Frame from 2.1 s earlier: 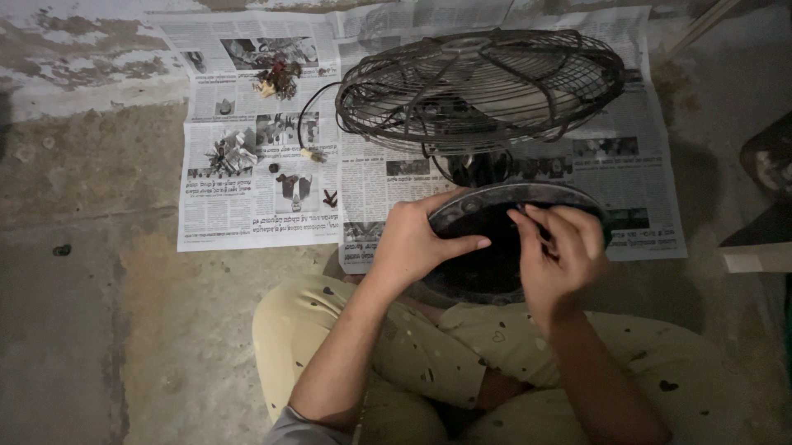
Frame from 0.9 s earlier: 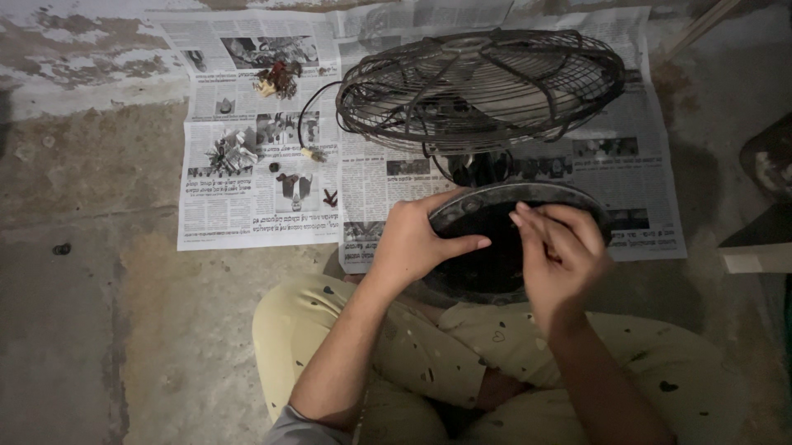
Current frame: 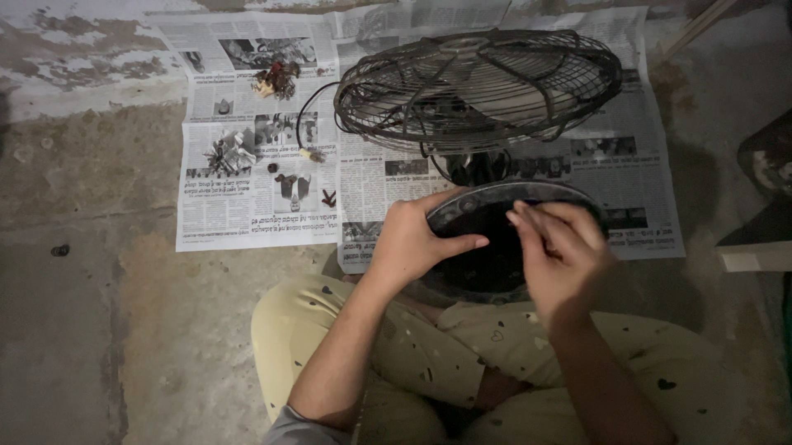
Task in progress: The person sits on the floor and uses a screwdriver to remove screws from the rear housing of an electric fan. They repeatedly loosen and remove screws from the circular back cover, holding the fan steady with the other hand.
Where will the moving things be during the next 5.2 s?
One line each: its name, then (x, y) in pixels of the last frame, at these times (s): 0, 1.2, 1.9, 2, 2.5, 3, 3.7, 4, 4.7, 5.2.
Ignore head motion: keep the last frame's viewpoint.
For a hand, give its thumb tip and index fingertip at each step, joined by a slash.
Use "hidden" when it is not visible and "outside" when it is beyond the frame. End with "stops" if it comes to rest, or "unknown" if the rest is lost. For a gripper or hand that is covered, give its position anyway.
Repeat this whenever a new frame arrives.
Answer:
black table fan with wire cage: (480, 145) (481, 143) (482, 146) (481, 146) (480, 146) (480, 145) (481, 152) (478, 149) (484, 125) (493, 117)
red-handled screwdriver: (552, 253) (547, 248) (544, 249) (544, 250) (541, 251) (541, 248) (535, 220) (529, 206) (532, 212) (535, 223)
small metal screw: hidden (519, 208) (518, 206) (518, 206) (515, 207) (516, 205) hidden hidden hidden (508, 181)
left hand: (482, 243)/(466, 194) (482, 242)/(464, 193) (482, 242)/(464, 191) (482, 243)/(465, 192) (481, 243)/(466, 193) (480, 242)/(464, 193) (477, 220)/(461, 185) (473, 211)/(456, 188) (480, 215)/(463, 186) (487, 215)/(469, 153)
right hand: (516, 216)/(521, 204) (518, 218)/(531, 207) (514, 217)/(530, 209) (513, 218)/(527, 208) (511, 217)/(527, 208) (512, 215)/(530, 207) (513, 200)/(526, 192) (503, 192)/(517, 184) (509, 181)/(523, 174) (505, 190)/(520, 183)

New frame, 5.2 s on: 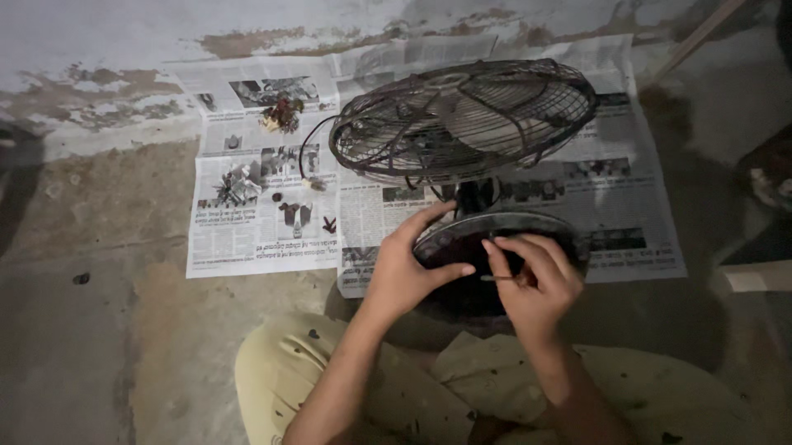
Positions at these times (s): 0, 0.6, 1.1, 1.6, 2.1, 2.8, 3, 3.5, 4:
left hand: (470, 272)/(451, 208) (476, 256)/(473, 238) (476, 257)/(480, 245) (469, 255)/(466, 243) (471, 259)/(464, 247) (468, 262)/(462, 252) (469, 261)/(461, 253) (466, 263)/(458, 252) (463, 276)/(451, 220)

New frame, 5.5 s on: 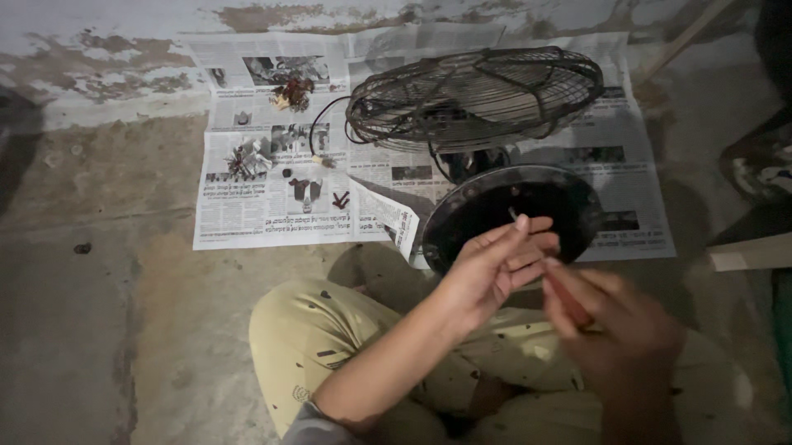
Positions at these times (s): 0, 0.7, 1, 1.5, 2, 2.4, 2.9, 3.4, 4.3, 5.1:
red-handled screwdriver: (554, 279) (556, 264) (557, 264) (555, 265) (557, 259) (561, 260) (563, 261) stops
right hand: (549, 292)/(552, 269) (551, 277)/(561, 254) (552, 277)/(562, 252) (550, 276)/(560, 253) (551, 268)/(568, 252) (566, 260)/(578, 265) (563, 298)/(580, 264) (571, 275)/(588, 271) (571, 291)/(589, 266) (582, 311)/(599, 283)

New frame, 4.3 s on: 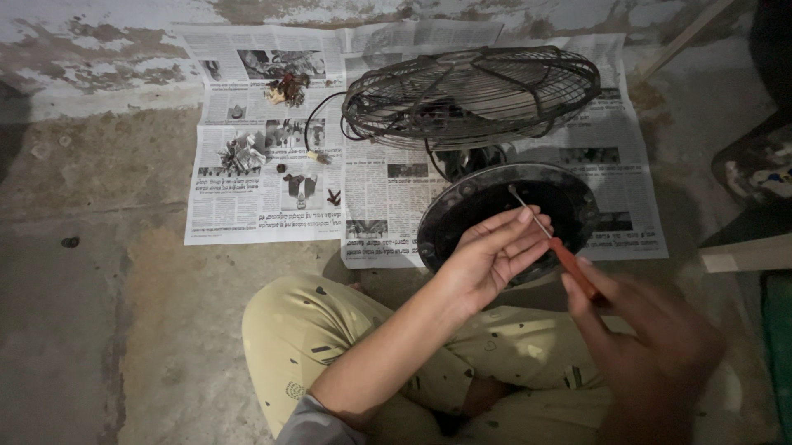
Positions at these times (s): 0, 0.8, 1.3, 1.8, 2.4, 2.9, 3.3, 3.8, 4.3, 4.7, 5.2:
right hand: (570, 285)/(588, 260) (581, 305)/(598, 276) (580, 287)/(598, 276) (576, 322)/(604, 274) (576, 288)/(597, 273) (578, 289)/(603, 274) (571, 292)/(592, 268) (587, 276)/(603, 284) (568, 297)/(590, 278) (577, 282)/(594, 273) (580, 273)/(588, 255)

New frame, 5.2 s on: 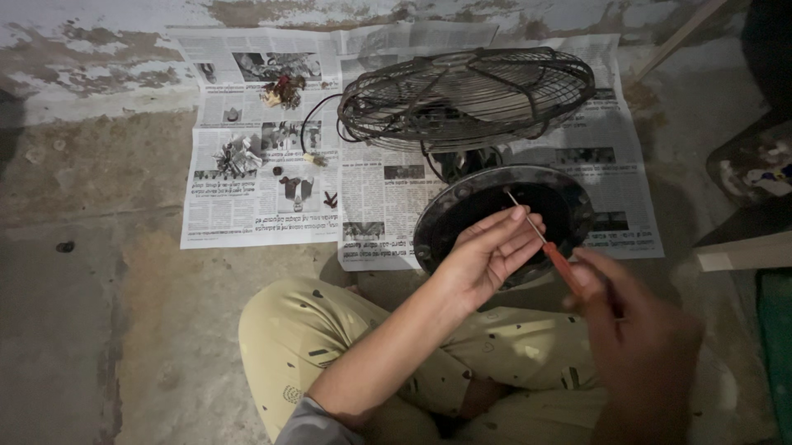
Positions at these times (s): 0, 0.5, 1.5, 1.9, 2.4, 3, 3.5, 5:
red-handled screwdriver: (557, 258) (556, 258) (553, 259) (535, 243) (536, 237) (542, 221) stops
left hand: (514, 213)/(527, 211) (513, 212)/(529, 211) (512, 214)/(528, 208) (510, 212)/(528, 205) (472, 225)/(436, 150) (472, 220)/(459, 179) stops
right hand: (575, 274)/(582, 255) (557, 290)/(575, 265) (545, 272)/(561, 250) (535, 263)/(543, 249) (554, 265)/(545, 233) (542, 223)/(558, 244) (547, 230)/(563, 245) (538, 221)/(542, 246)

